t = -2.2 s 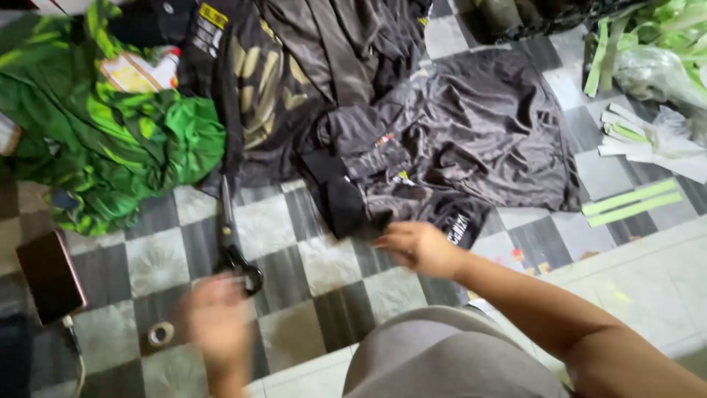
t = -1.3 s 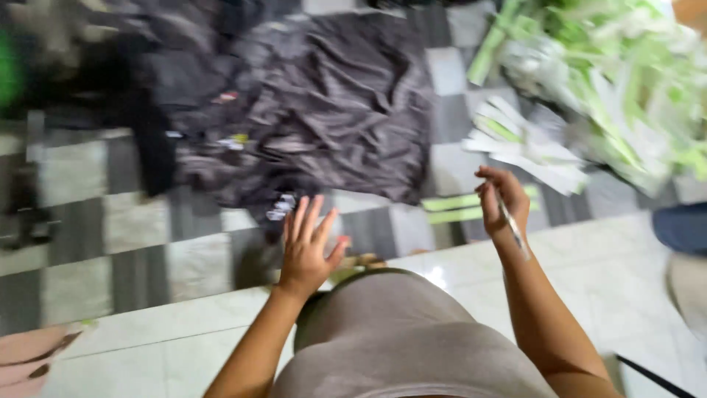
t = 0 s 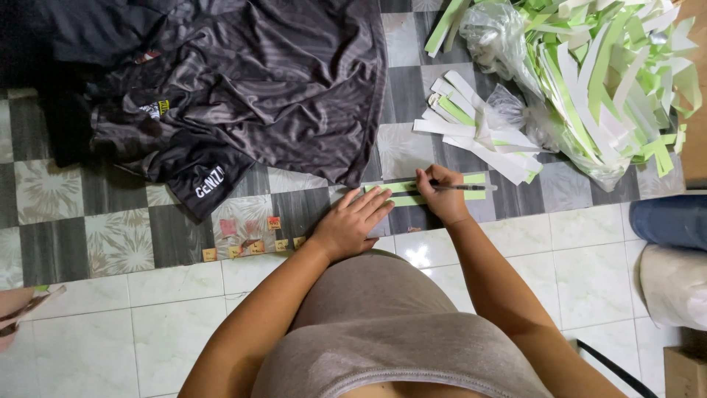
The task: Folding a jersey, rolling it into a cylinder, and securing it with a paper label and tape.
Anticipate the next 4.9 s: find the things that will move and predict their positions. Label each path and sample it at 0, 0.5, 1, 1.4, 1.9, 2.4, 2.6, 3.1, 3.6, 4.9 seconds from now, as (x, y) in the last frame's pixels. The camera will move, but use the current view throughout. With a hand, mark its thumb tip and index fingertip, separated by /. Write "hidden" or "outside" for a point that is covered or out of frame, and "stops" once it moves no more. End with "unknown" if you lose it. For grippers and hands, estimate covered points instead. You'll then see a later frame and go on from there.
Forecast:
clear ballpoint pen: (462, 187) (465, 188) (464, 190) (470, 193) (472, 193) (471, 192) (473, 192) (484, 187) (492, 274) hidden
light green paper strip: (424, 199) (424, 199) (424, 199) (424, 199) (424, 199) (424, 199) (424, 199) (424, 199) (437, 205) (511, 191)
left hand: (375, 239)/(395, 204) (375, 239)/(395, 204) (375, 240)/(394, 205) (374, 241)/(393, 207) (373, 243)/(394, 206) (373, 242)/(394, 206) (374, 242)/(394, 206) (375, 242)/(395, 206) (385, 244)/(396, 205) (232, 199)/(214, 170)
right hand: (417, 170)/(422, 185) (421, 168)/(427, 187) (425, 169)/(431, 186) (425, 172)/(430, 185) (428, 172)/(433, 187) (430, 171)/(435, 187) (434, 169)/(437, 187) (439, 167)/(440, 185) (451, 217)/(448, 203) (451, 164)/(463, 156)

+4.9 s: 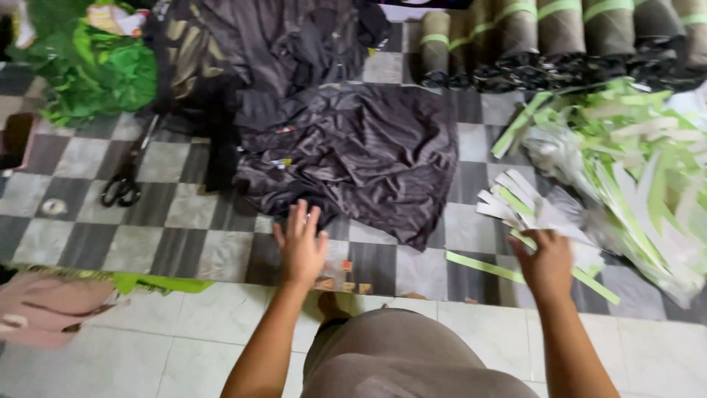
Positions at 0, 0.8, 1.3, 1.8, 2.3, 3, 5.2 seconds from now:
dark gray jersey with gold print: (342, 155) (333, 180) (309, 166) (305, 165) (296, 165) (298, 175) (183, 73)
light green paper strip: (570, 269) (520, 250) stops
left hand: (322, 235)/(316, 209) (217, 217)/(224, 216) (225, 206)/(215, 189) (210, 208)/(214, 192) (207, 215)/(215, 196) (202, 269)/(210, 279) outside
right hand: (511, 241)/(523, 236) (469, 221)/(475, 210) (253, 196)/(248, 189) (224, 185)/(225, 186) (224, 185)/(207, 172) (339, 206)/(331, 192) (556, 150)/(564, 168)

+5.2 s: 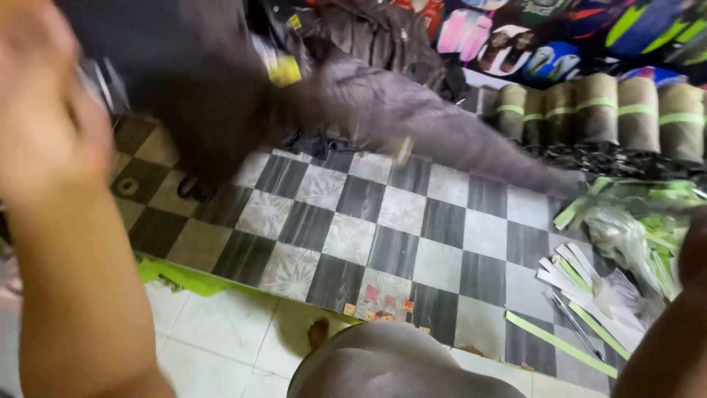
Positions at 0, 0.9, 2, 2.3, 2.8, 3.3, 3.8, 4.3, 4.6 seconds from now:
dark gray jersey with gold print: (320, 99) (397, 215) (376, 217) (380, 185) (379, 198) (369, 222) (375, 220) (373, 227) (381, 229)
left hand: (70, 68)/(84, 102) (234, 181)/(223, 159) (251, 230)/(244, 232) (252, 120)/(251, 123) (253, 161)/(249, 149) (238, 243)/(252, 215) (241, 237)/(245, 219) (225, 247)/(232, 230) (303, 236)/(307, 217)
right hand: (649, 241)/(654, 260) (527, 242)/(529, 225) (499, 264)/(515, 244) (558, 211)/(562, 192) (535, 239)/(527, 228) (503, 298)/(497, 279) (511, 279)/(513, 260) (501, 301)/(505, 274) (461, 275)/(471, 253)

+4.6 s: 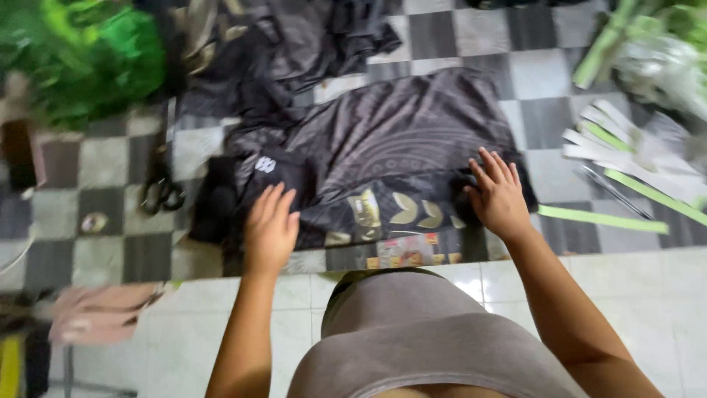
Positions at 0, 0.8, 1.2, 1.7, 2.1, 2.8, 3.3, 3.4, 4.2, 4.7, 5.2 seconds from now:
dark gray jersey with gold print: (370, 171) (369, 164) (345, 162) (344, 166) (348, 169) (356, 160) (368, 169) (371, 170) (363, 181) (357, 187) (354, 184)
left hand: (290, 211)/(284, 191) (265, 173)/(254, 156) (234, 199)/(238, 199) (258, 224)/(262, 192) (249, 241)/(258, 200) (306, 236)/(313, 198) (254, 124)/(242, 121) (247, 116)/(240, 117) (223, 207)/(230, 184) (244, 210)/(251, 199) (242, 216)/(252, 197)
right hand: (472, 186)/(478, 160) (320, 179)/(338, 182) (311, 196)/(303, 189) (299, 211)/(300, 184) (395, 194)/(410, 165) (379, 173)/(386, 141) (464, 86)/(461, 71) (472, 85)/(477, 73) (538, 184)/(517, 177) (298, 184)/(296, 180) (282, 195)/(283, 182)

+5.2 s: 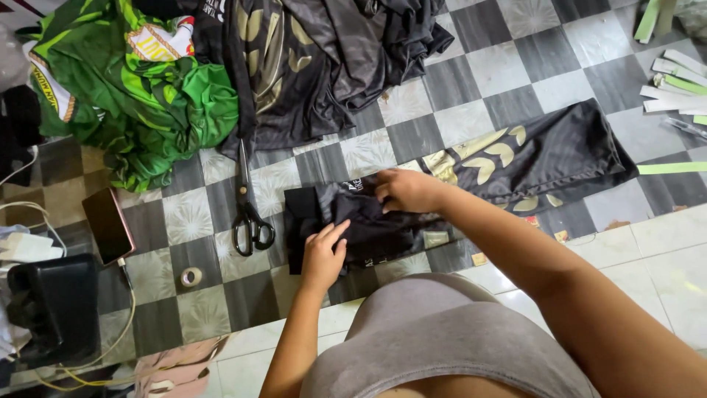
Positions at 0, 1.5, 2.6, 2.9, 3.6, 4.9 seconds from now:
dark gray jersey with gold print: (453, 188) (442, 194) (460, 191) (480, 181) (393, 211) (414, 188)
left hand: (342, 243)/(350, 221) (392, 218)/(384, 188) (457, 230)/(448, 197) (420, 206)/(430, 188) (320, 227)/(295, 209) (362, 196)/(348, 179)
right hand: (382, 213)/(379, 200) (528, 150)/(531, 138) (616, 129)/(629, 123) (600, 128)/(607, 98) (471, 188)/(463, 153) (432, 178)/(434, 168)

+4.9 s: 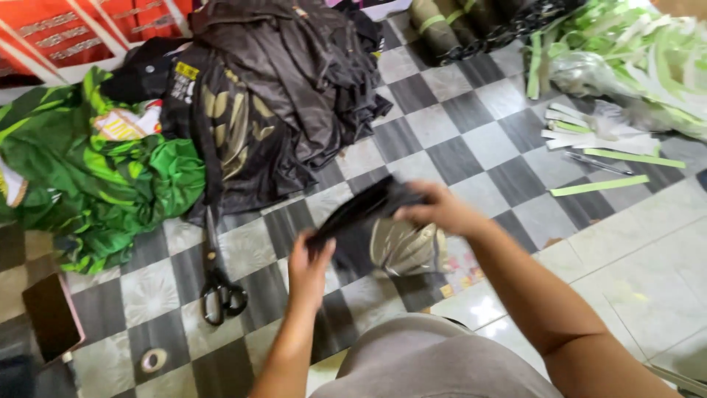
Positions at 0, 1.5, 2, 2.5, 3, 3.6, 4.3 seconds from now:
dark gray jersey with gold print: (381, 227) (449, 163) (449, 166) (463, 159) (459, 161) stops
left hand: (335, 241)/(320, 227) (415, 193)/(407, 188) (419, 189)/(411, 185) (450, 232)/(448, 204) (418, 222)/(418, 217) (418, 351)/(399, 366) (441, 216)/(447, 205)
right hand: (396, 215)/(397, 206) (494, 181)/(495, 185) (495, 186)/(495, 186) (495, 211)/(488, 197) (493, 225)/(486, 200) (492, 230)/(484, 203) (494, 221)/(484, 206)

